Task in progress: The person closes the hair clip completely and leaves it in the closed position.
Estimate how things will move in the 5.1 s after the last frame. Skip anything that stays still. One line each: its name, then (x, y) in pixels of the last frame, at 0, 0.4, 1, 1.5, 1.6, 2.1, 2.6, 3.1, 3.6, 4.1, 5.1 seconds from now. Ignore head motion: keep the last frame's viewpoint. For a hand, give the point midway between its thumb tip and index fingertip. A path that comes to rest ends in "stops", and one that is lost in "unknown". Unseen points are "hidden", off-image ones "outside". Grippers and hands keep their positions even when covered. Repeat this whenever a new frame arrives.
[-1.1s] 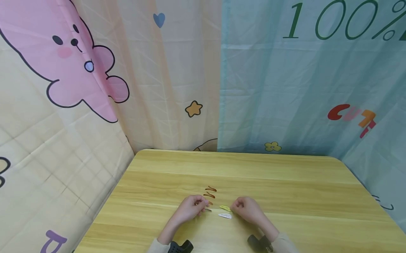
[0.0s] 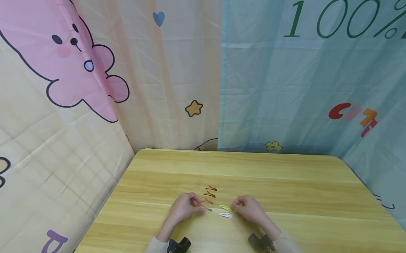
pink snap hair clip: (207, 209) (207, 209) (207, 209) (207, 209) (207, 210) (206, 209) (208, 208) (212, 206) (215, 207) stops
left hand: (201, 209) (200, 212) (200, 213) (200, 213) (200, 212) (200, 214) (202, 214) (206, 212) (209, 212) stops
right hand: (231, 209) (230, 208) (229, 206) (228, 206) (228, 206) (228, 207) (229, 206) (224, 207) (221, 209) (220, 211) (219, 213)

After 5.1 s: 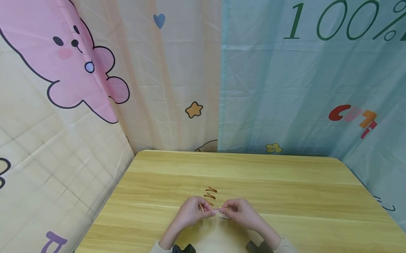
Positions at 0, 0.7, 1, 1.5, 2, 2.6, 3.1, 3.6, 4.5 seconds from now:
left hand: (212, 215) (213, 207) (215, 206) (215, 207) stops

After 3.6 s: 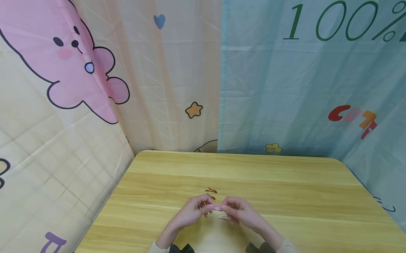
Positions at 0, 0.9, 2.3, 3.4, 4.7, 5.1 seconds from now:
pink snap hair clip: (217, 208) (216, 208) (217, 205) (222, 201) (226, 202) (226, 203)
left hand: (213, 209) (212, 210) (212, 208) (210, 207) (206, 204) (207, 205)
right hand: (220, 211) (219, 211) (221, 208) (227, 202) (230, 204) (231, 205)

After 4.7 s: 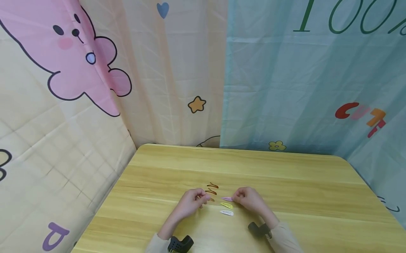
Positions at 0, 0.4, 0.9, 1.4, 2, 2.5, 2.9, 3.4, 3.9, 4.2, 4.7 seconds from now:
right hand: (232, 200) (233, 201) (233, 201) (236, 194) (238, 188) (237, 189) (236, 190) stops

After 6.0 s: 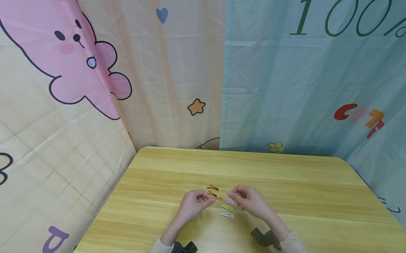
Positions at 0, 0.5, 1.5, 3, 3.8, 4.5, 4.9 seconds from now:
right hand: (228, 197) (225, 200) (223, 203) stops

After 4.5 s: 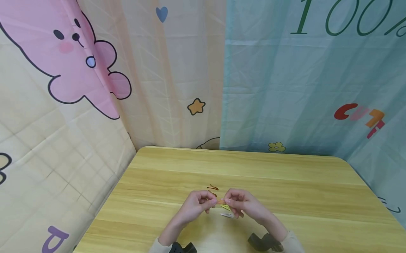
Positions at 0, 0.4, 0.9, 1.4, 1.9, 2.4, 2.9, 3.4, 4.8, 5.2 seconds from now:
orange snap hair clip: (220, 202) (220, 202) (220, 200) (220, 201) (221, 201) (220, 202) (220, 201) (230, 193) stops
right hand: (224, 205) (224, 205) (223, 204) (223, 206) (224, 205) (224, 205) (226, 204) (235, 196) stops

